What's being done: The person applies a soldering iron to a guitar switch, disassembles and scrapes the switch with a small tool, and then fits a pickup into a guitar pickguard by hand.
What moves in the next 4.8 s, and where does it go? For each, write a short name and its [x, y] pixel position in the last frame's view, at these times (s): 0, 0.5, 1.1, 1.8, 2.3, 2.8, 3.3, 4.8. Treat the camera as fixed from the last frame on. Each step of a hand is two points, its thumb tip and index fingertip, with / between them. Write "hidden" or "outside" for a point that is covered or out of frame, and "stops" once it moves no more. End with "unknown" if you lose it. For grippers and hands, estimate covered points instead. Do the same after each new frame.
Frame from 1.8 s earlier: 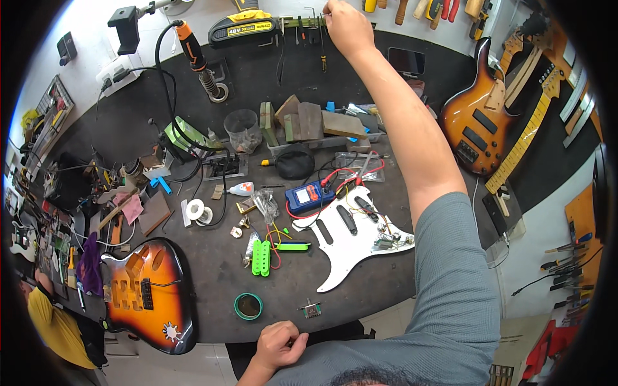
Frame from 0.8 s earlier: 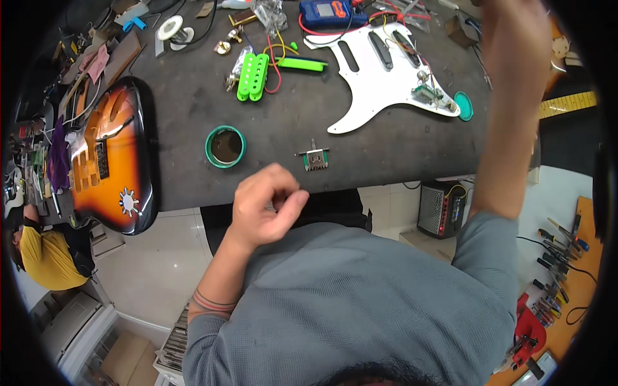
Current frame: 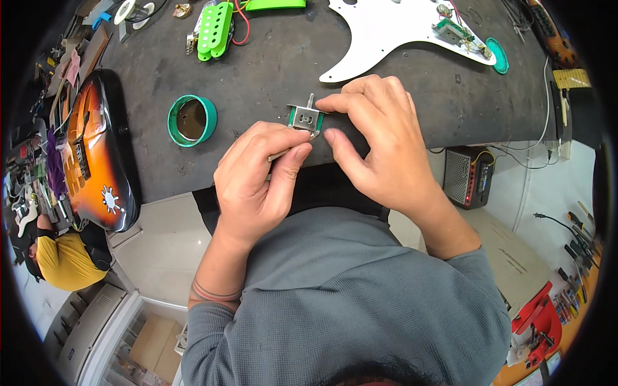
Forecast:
thin metal scraping tool: [280, 153] [271, 156] hidden hidden hidden hidden hidden [290, 134]
left hand: [305, 145]/[300, 138] [299, 143]/[292, 141] [303, 144]/[296, 142] [302, 144]/[297, 140] [305, 146]/[300, 140] [299, 147]/[293, 145] [300, 142]/[297, 138] [287, 142]/[281, 139]
right hand: [336, 131]/[326, 108] [327, 124]/[332, 116] [325, 124]/[333, 118] [326, 122]/[334, 116] stops

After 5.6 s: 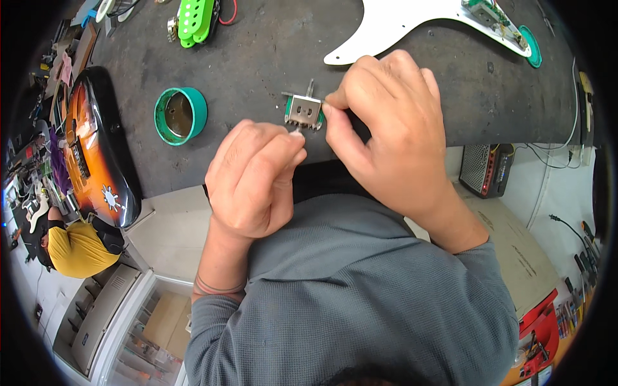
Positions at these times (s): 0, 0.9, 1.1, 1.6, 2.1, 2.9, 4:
metal and green guitar selector switch: [305, 111] [304, 116] [307, 116] [313, 104] [320, 133] [317, 135] [320, 127]
thin metal scraping tool: [296, 130] [296, 149] [292, 145] [242, 152] [279, 159] [273, 158] [284, 112]
left hand: [301, 144]/[294, 137] [298, 163]/[289, 156] [303, 161]/[287, 150] [252, 172]/[239, 161] [304, 142]/[293, 130] [297, 136]/[288, 126] [298, 136]/[290, 118]
right hand: [331, 110]/[340, 107] [325, 110]/[299, 89] [334, 121]/[308, 93] [328, 120]/[312, 87] [333, 107]/[327, 110] [335, 108]/[344, 116] [324, 131]/[311, 108]

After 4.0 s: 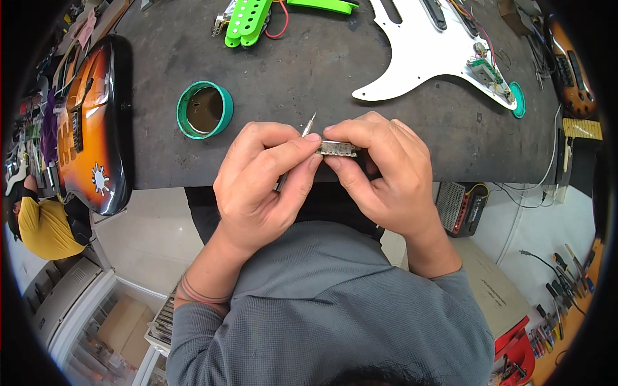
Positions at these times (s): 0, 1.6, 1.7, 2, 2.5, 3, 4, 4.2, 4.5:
metal and green guitar selector switch: [337, 149] [294, 118] [293, 118] [298, 102] [306, 78] [298, 79] [298, 79] [298, 79] [299, 73]
thin metal scraping tool: [306, 129] [137, 73] stops
white pickguard with green knobs: [431, 45] [431, 45] [431, 45] [431, 45] [431, 45] [431, 45] [431, 45] [431, 45] [444, 31]
left hand: [313, 154]/[317, 135] [279, 132]/[290, 109] [293, 143]/[306, 119] [291, 130]/[309, 112] [301, 106]/[334, 90] [341, 144]/[354, 136] [350, 140]/[334, 142] [346, 136]/[328, 142] [324, 108]/[330, 100]

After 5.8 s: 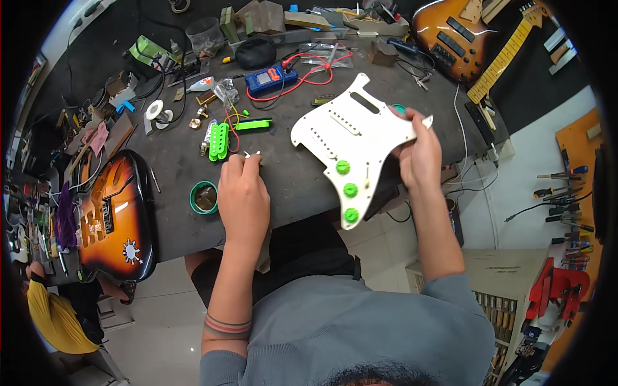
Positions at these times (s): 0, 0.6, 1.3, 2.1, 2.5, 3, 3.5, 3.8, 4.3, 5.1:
white pickguard with green knobs: [353, 140] [339, 170] [330, 164] [329, 162] [329, 162] [329, 162] [329, 162] [331, 162] [330, 168] [328, 162]
green humbucker pickup: [219, 141] [219, 141] [219, 141] [221, 136] [215, 132] [210, 129] [209, 135] stops
left hand: [256, 172]/[259, 160] [288, 210]/[287, 190] [285, 214]/[268, 194] [228, 159]/[228, 143] [219, 156]/[223, 143] [209, 153]/[213, 138] [272, 208]/[270, 189] [284, 212]/[276, 189] [282, 226]/[270, 198] [277, 215]/[265, 194]
right hand: [420, 117]/[406, 111] [400, 187]/[392, 174] [400, 146]/[393, 143] [391, 117]/[385, 115] [385, 120]/[381, 118] [380, 127]/[376, 121] [383, 125]/[378, 122] [385, 122]/[379, 120] [383, 132]/[378, 127] [379, 125]/[377, 120]

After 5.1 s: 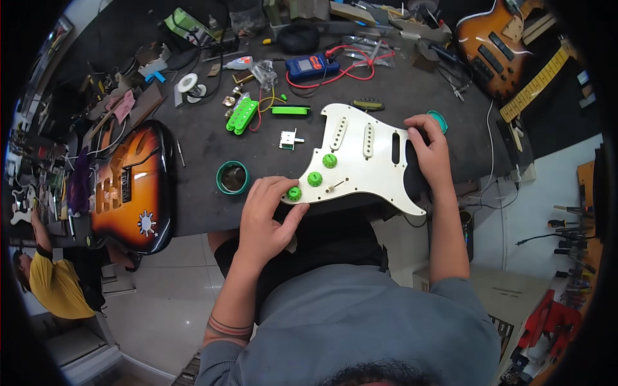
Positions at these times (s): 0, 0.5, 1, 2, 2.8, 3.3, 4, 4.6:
round teal flux jar: [233, 178] [233, 178] [233, 178] [221, 172] [207, 159] stops
black single-coil pickup: [368, 104] [368, 104] [368, 104] [366, 105] [358, 98] [361, 104] [356, 108] [354, 109]
left hand: [303, 205]/[295, 183] [305, 207]/[295, 185] [305, 210]/[294, 190] [234, 183]/[193, 159] [280, 201]/[275, 185] [312, 195]/[310, 178] [312, 193]/[312, 177] [297, 185]/[301, 172]

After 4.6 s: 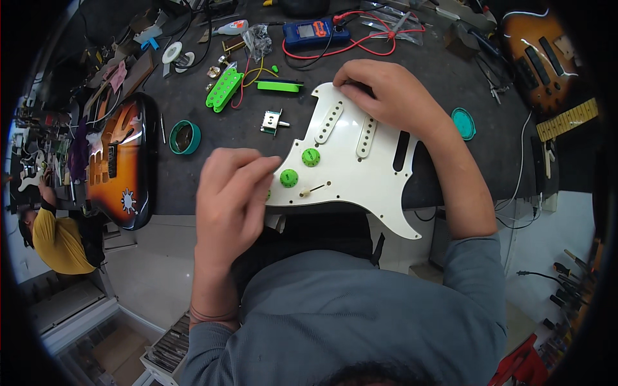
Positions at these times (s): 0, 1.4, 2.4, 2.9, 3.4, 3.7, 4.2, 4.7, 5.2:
white pickguard with green knobs: [352, 158] [365, 135] [351, 155] [350, 158] stops
black single-coil pickup: [359, 88] [363, 75] stops
small black and orange screwdriver: hidden hidden hidden hidden hidden [384, 50] [379, 77] [378, 80] [379, 91]
left hand: [268, 179]/[272, 167] [278, 204]/[267, 181] [276, 205]/[267, 183] [270, 209]/[262, 185] [256, 209]/[249, 181] [339, 90]/[341, 58] [374, 93]/[378, 82] [372, 95]/[377, 85] [369, 101]/[384, 89]
right hand: [350, 89]/[346, 82] [293, 184]/[299, 171] outside unknown

